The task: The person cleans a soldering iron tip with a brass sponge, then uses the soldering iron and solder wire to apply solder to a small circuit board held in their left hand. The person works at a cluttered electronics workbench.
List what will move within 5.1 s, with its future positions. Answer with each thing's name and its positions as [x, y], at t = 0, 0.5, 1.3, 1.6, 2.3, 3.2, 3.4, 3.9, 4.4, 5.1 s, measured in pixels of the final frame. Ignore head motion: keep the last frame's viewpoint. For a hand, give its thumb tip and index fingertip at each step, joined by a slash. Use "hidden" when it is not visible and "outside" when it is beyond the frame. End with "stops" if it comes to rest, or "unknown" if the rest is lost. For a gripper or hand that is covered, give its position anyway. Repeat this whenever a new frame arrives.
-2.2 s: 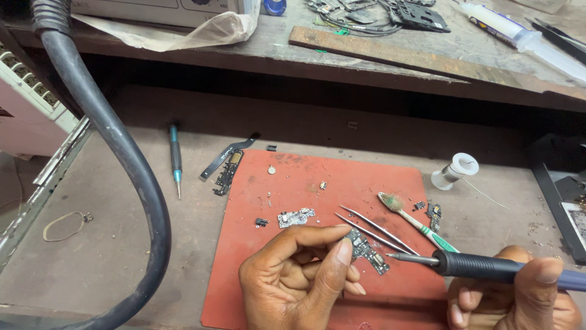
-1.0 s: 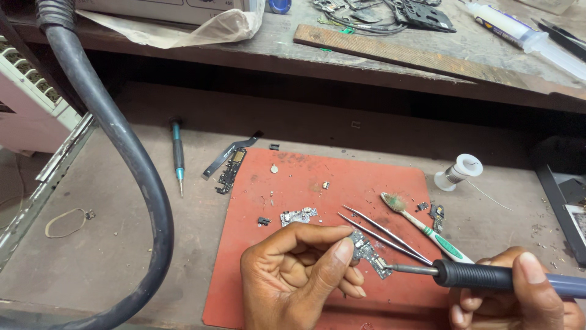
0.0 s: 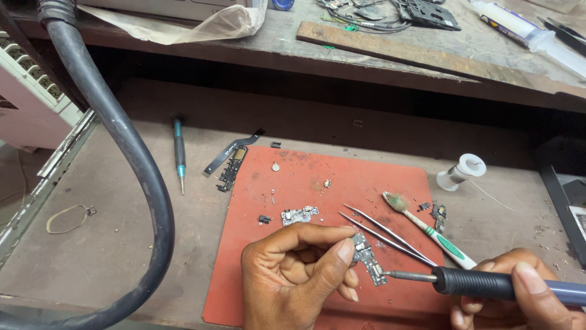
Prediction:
small black L-shaped circuit board: [368, 258] [367, 260] [366, 260] [366, 259] [364, 262] [363, 263] [362, 264] [360, 265] [360, 261] [357, 231]
blue soldering iron with black grip: [488, 284] [485, 289] [485, 290] [483, 291] [482, 296] [481, 299] [480, 300] [479, 304] [483, 294] [499, 274]
left hand: [345, 245]/[351, 236] [344, 244]/[352, 231] [348, 248]/[351, 229] [349, 248]/[351, 228] [346, 244]/[351, 232] [348, 246]/[351, 232] [346, 247]/[352, 233] [344, 245]/[350, 234] [346, 247]/[348, 232] [343, 240]/[329, 216]
right hand: [522, 268]/[492, 279] [523, 273]/[491, 277] [522, 278]/[494, 273] [515, 280]/[494, 272] [515, 282]/[492, 276] [514, 284]/[493, 273] [512, 285]/[493, 274] [505, 289]/[494, 278] [520, 283]/[500, 271] [528, 280]/[509, 257]

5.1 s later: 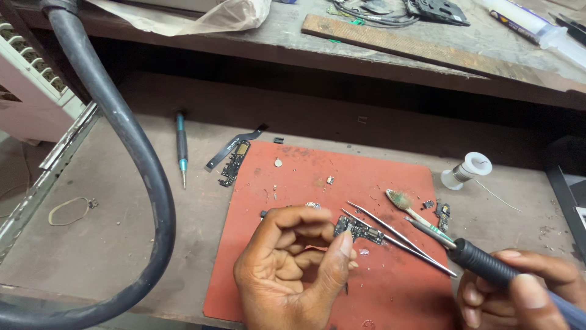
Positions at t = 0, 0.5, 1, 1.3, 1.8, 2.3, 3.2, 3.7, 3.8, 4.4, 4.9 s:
small black L-shaped circuit board: [358, 229] [358, 226] [365, 231] [365, 232] [366, 234] [365, 234] [368, 235] stops
blue soldering iron with black grip: [502, 274] [490, 280] [485, 280] [484, 280] [484, 281] [485, 280] [481, 283] stops
left hand: [343, 238]/[330, 214] [352, 242]/[341, 219] [358, 249]/[347, 226] [360, 250]/[348, 227] [359, 253]/[350, 229] [360, 252]/[349, 229] [363, 254]/[351, 231] [366, 256]/[356, 235] stops
right hand: [531, 281]/[512, 257] [500, 280]/[501, 267] [487, 275]/[494, 268] [485, 275]/[494, 272] [486, 275]/[494, 273] [489, 277]/[496, 272] [483, 277]/[485, 268] stops

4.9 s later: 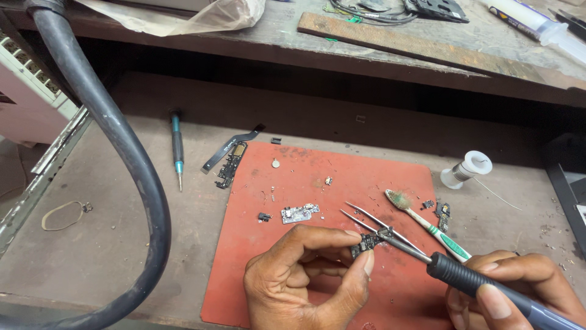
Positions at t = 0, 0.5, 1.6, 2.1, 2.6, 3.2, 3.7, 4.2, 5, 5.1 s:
blue soldering iron with black grip: [483, 286] [483, 286] [483, 286] [483, 286] [484, 285] [486, 284] [486, 288] [483, 287] [498, 286] [501, 285]
right hand: [485, 280]/[489, 270] [485, 280]/[491, 270] [488, 282]/[492, 269] [490, 284]/[493, 268] [490, 282]/[493, 267] [491, 279]/[493, 265] [491, 285]/[493, 268] [490, 284]/[493, 268] [515, 293]/[509, 270] [534, 290]/[515, 269]

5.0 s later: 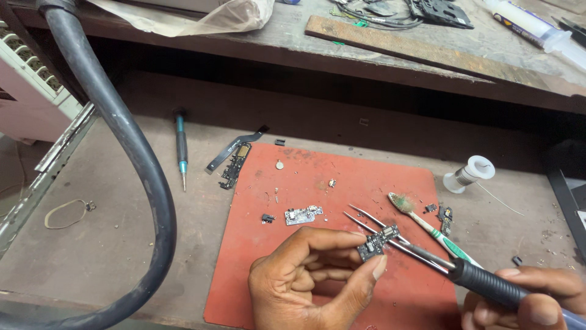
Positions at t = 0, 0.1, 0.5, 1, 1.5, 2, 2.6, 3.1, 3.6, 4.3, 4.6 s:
blue soldering iron with black grip: [501, 291] [504, 290] [508, 271] [508, 281] [500, 283] [494, 294] [486, 291] [479, 294] stops
left hand: [374, 262]/[360, 241] [375, 262]/[361, 240] [375, 259]/[359, 235] [384, 268]/[367, 242] [387, 270]/[369, 248] [385, 270]/[364, 251] [386, 271]/[365, 252] [380, 272]/[362, 253] stops
right hand: [518, 298]/[511, 276] [538, 295]/[518, 274] [519, 277]/[525, 266] [541, 280]/[502, 300] [525, 278]/[504, 270] [496, 266]/[481, 307] [497, 292]/[490, 268] [482, 292]/[489, 266] [470, 290]/[484, 266] [477, 293]/[485, 265] [478, 294]/[489, 264]

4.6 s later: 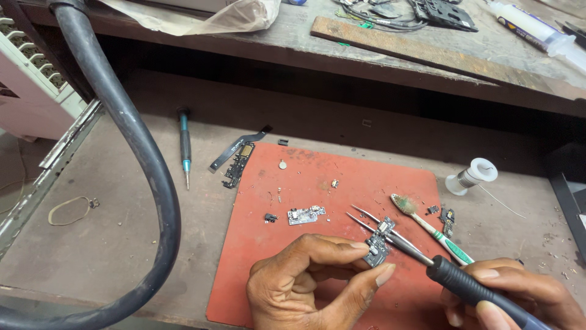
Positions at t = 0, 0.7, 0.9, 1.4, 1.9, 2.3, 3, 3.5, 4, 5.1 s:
blue soldering iron with black grip: [480, 293] [484, 298] [484, 297] [483, 297] [483, 297] [484, 295] [482, 296] [484, 295] [487, 295] [497, 303]
left hand: [381, 269]/[363, 252] [380, 265]/[361, 257] [381, 265]/[361, 259] [380, 266]/[361, 258] [381, 264]/[362, 258] [381, 263]/[362, 254] [381, 265]/[363, 256] [381, 263]/[363, 255] [382, 264]/[364, 255] [380, 259]/[366, 234]
right hand: [479, 295]/[490, 266] [487, 298]/[496, 270] [484, 297]/[494, 270] [485, 297]/[492, 269] [484, 295]/[494, 268] [488, 294]/[494, 266] [485, 296]/[493, 267] [485, 295]/[494, 267] [492, 296]/[498, 269] [520, 308]/[520, 291]

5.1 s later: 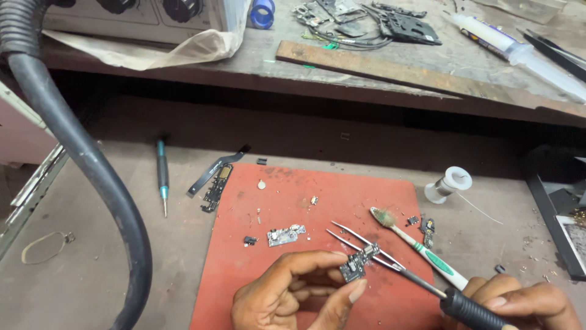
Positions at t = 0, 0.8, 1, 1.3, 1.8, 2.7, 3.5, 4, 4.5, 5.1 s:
blue soldering iron with black grip: [476, 316] [448, 298] [449, 299] [452, 297] [447, 298] [454, 311] [462, 310] [471, 294] [467, 291] [483, 296]
left hand: [356, 283]/[341, 258] [362, 275]/[340, 260] [361, 275]/[338, 259] [360, 275]/[336, 257] [362, 275]/[341, 255] [357, 280]/[345, 256] [357, 282]/[346, 256] [359, 281]/[347, 253] [356, 280]/[346, 246] [356, 280]/[348, 243]
right hand: [499, 321]/[497, 303] [509, 305]/[485, 292] [502, 305]/[483, 294] [512, 307]/[488, 292] [508, 308]/[481, 294] [474, 317]/[485, 298] [479, 311]/[488, 295] [488, 300]/[490, 274] [481, 297]/[477, 271] [515, 298]/[482, 273]

